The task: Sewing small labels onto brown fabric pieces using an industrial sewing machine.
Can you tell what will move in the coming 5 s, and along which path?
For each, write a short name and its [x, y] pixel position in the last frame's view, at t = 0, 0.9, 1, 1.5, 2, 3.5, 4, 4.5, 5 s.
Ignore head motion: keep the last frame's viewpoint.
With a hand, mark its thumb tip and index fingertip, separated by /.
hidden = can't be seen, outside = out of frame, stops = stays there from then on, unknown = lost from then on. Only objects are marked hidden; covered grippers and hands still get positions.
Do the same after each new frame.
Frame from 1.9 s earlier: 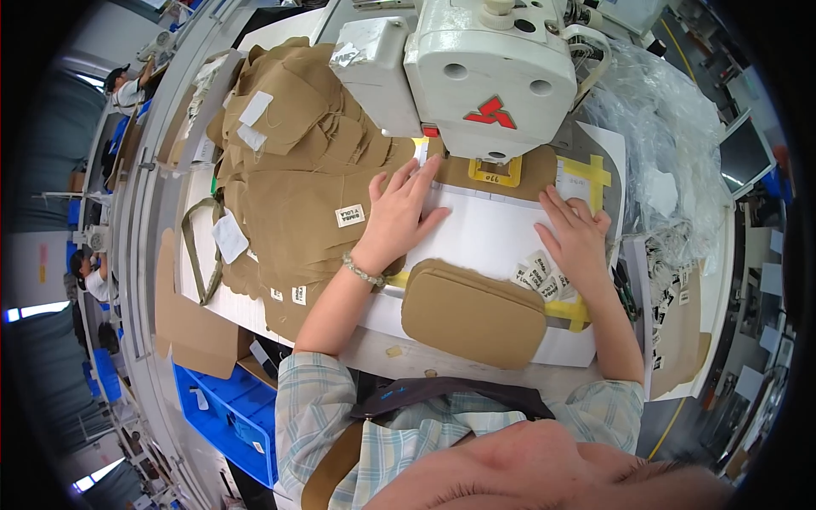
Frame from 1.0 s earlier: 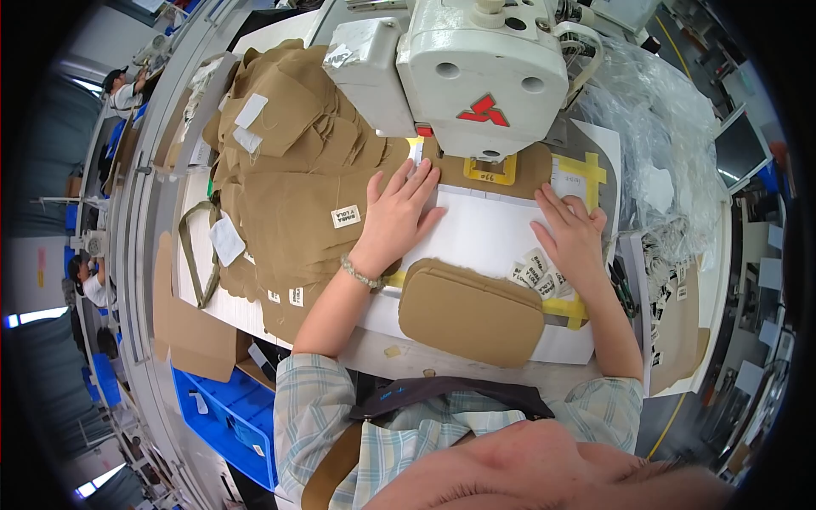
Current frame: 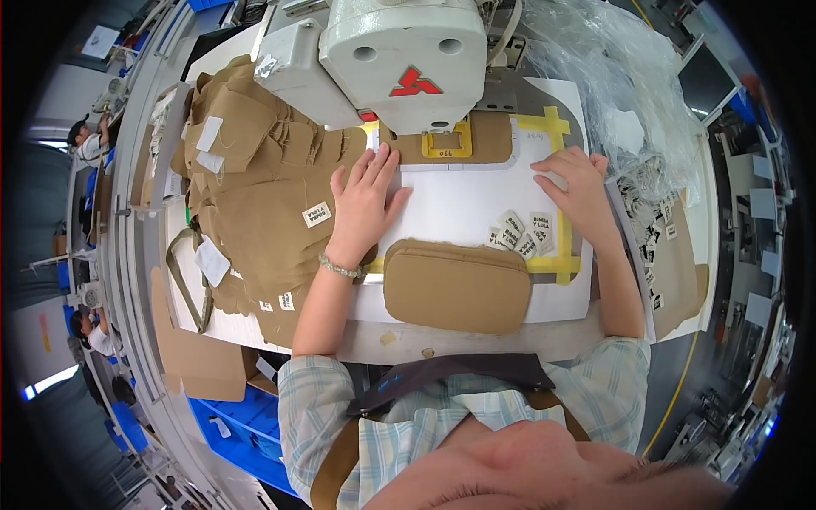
small white printed label: hidden [462, 208] [440, 211] [452, 145] [448, 142] stops
left hand: [404, 190]/[395, 153] [453, 205]/[451, 201] [443, 193]/[442, 193] [435, 179]/[437, 149] [444, 189]/[443, 151] [438, 183]/[439, 150] [427, 180]/[431, 150] [416, 181]/[411, 151] [418, 183]/[413, 154]
right hand: [538, 186]/[538, 171] [448, 218]/[453, 210] [441, 213]/[445, 206] [458, 145]/[462, 141] [453, 135]/[456, 132] [473, 164]/[451, 150] stops

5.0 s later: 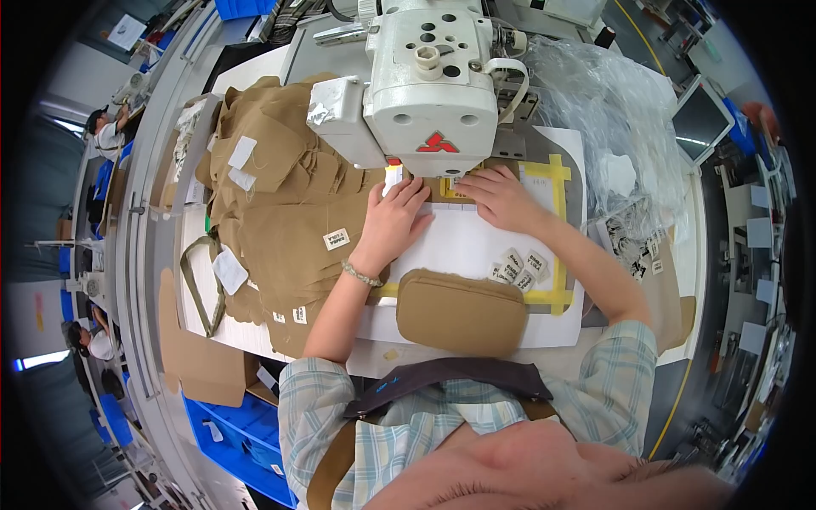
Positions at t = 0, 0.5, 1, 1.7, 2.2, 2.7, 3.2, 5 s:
brown fabric piece: [454, 185] [448, 175] [448, 174] [447, 184] [448, 184] [447, 181] [442, 172] [467, 205]
small white printed label: [454, 185] [448, 179] [448, 179] hidden hidden hidden hidden [461, 212]
left hand: [428, 217]/[425, 190] [426, 210]/[421, 181] [424, 212]/[419, 180] [435, 211]/[441, 184] [436, 211]/[442, 185] [435, 208]/[440, 184] [432, 201]/[437, 178] [422, 222]/[429, 208]
right hand: [478, 204]/[458, 186] [477, 195]/[458, 176] [481, 199]/[466, 181] [467, 208]/[459, 197] [467, 210]/[463, 202] [470, 211]/[463, 203] [470, 206]/[465, 200] [505, 217]/[496, 198]

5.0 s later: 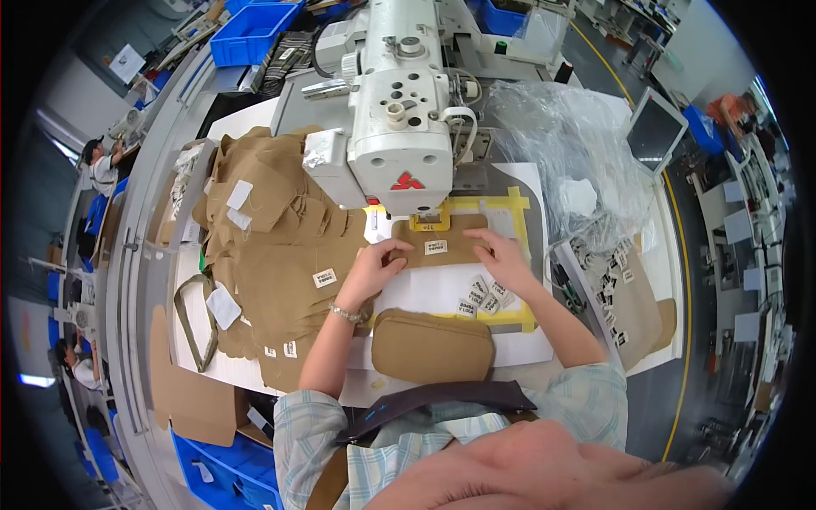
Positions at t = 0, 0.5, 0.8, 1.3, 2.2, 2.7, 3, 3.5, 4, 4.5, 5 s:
brown fabric piece: [441, 241] [393, 251] [369, 246] [347, 265] [344, 263] [322, 274] stops
small white printed label: [436, 247] [388, 258] [365, 252] [344, 272] [343, 269] [322, 280] stops
black thread snips: [565, 288] [561, 280] [575, 281] [414, 241] [406, 238] [453, 234] [541, 245] [542, 273] hidden hidden hidden
left hand: [402, 259]/[407, 246] [356, 274]/[363, 258] [338, 277]/[342, 261] [318, 299]/[319, 284] [317, 298]/[319, 283] [300, 284]/[293, 266] [285, 294]/[259, 266] [395, 278]/[401, 243] [476, 293]/[486, 279] [465, 282]/[478, 264] [431, 320]/[439, 287]
right hand: [477, 249]/[468, 233] [559, 290]/[573, 274] [574, 290]/[579, 284] [435, 254]/[425, 236] [418, 246]/[406, 226] [464, 245]/[457, 222] [540, 248]/[543, 225] [539, 283]/[545, 267] [513, 282]/[516, 275] [524, 254]/[530, 250] [529, 256]/[535, 249]

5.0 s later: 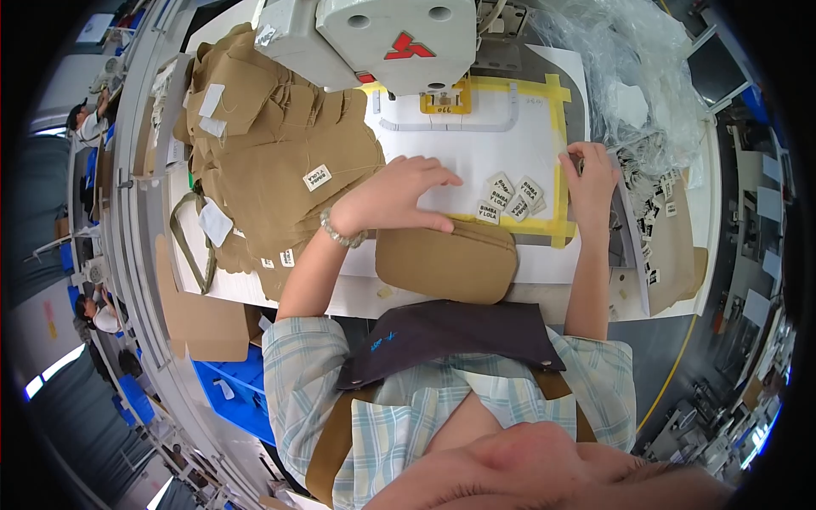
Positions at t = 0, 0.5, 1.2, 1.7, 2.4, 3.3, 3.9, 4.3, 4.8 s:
left hand: [444, 223]/[455, 184] [433, 263]/[425, 223] [462, 246]/[446, 219] [454, 171]/[470, 162] [446, 146]/[453, 137] [451, 175]/[447, 123] [458, 179]/[448, 122] stops
right hand: [563, 158]/[571, 151] [562, 154]/[569, 151] [578, 147]/[582, 147] [482, 151]/[487, 152] [475, 154]/[467, 135] [469, 156]/[464, 124] [479, 147]/[473, 120] stops

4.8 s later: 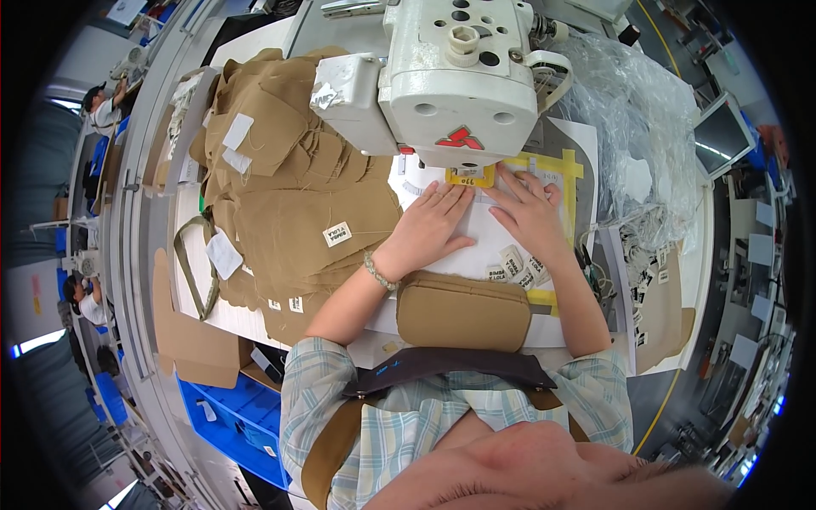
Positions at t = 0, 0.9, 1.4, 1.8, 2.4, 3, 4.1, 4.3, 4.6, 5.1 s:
brown fabric piece: [463, 316] [463, 316] [463, 316] [463, 316] [463, 316] [463, 316] [468, 322] [468, 322] [465, 315] [469, 284]
left hand: [471, 243]/[469, 189] [471, 231]/[462, 181] [468, 218]/[446, 177] [471, 230]/[464, 181] [471, 234]/[467, 182] [466, 234]/[466, 184] [461, 311]/[459, 302] [452, 311]/[449, 300] [416, 325]/[400, 307] [405, 273]/[398, 241]
right hand: [494, 212]/[487, 189] [498, 211]/[489, 189] [498, 211]/[490, 188] [498, 212]/[490, 189] [497, 211]/[491, 187] [489, 208]/[491, 184] [491, 316]/[494, 287] [491, 325]/[500, 300] [510, 333]/[527, 314] [540, 279]/[544, 261]

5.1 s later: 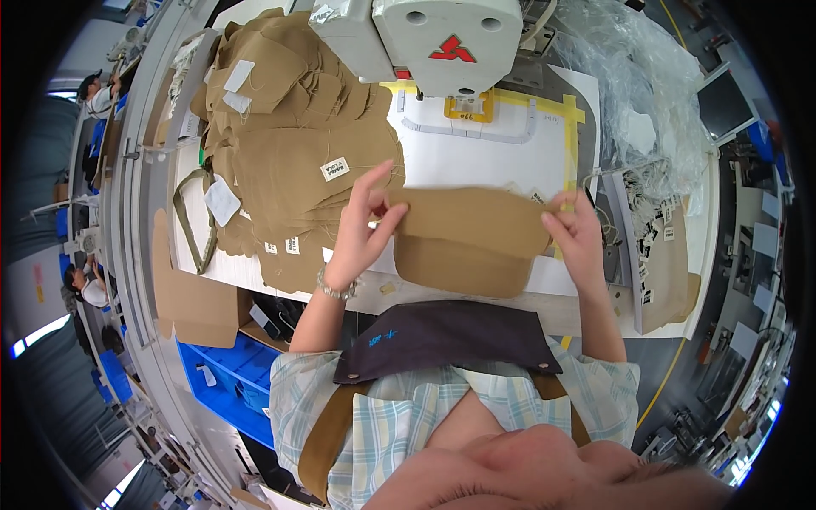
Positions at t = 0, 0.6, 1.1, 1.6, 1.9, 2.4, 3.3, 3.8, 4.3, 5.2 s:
brown fabric piece: [469, 222] [464, 140] [466, 111] [467, 119] stops
left hand: [402, 208]/[395, 175] [398, 141]/[416, 126] [406, 98]/[411, 95] [406, 105]/[408, 102] [407, 105]/[411, 101] [409, 136]/[404, 107] [430, 151]/[416, 113] [431, 154]/[427, 119] unknown
right hand: [542, 219]/[546, 201] [522, 138]/[510, 129] [521, 104]/[512, 92] [522, 109]/[515, 95] [523, 111]/[516, 96] [524, 140]/[527, 115] [515, 158]/[522, 127] [517, 160]/[521, 135] [516, 160]/[520, 135] [519, 161]/[520, 141]

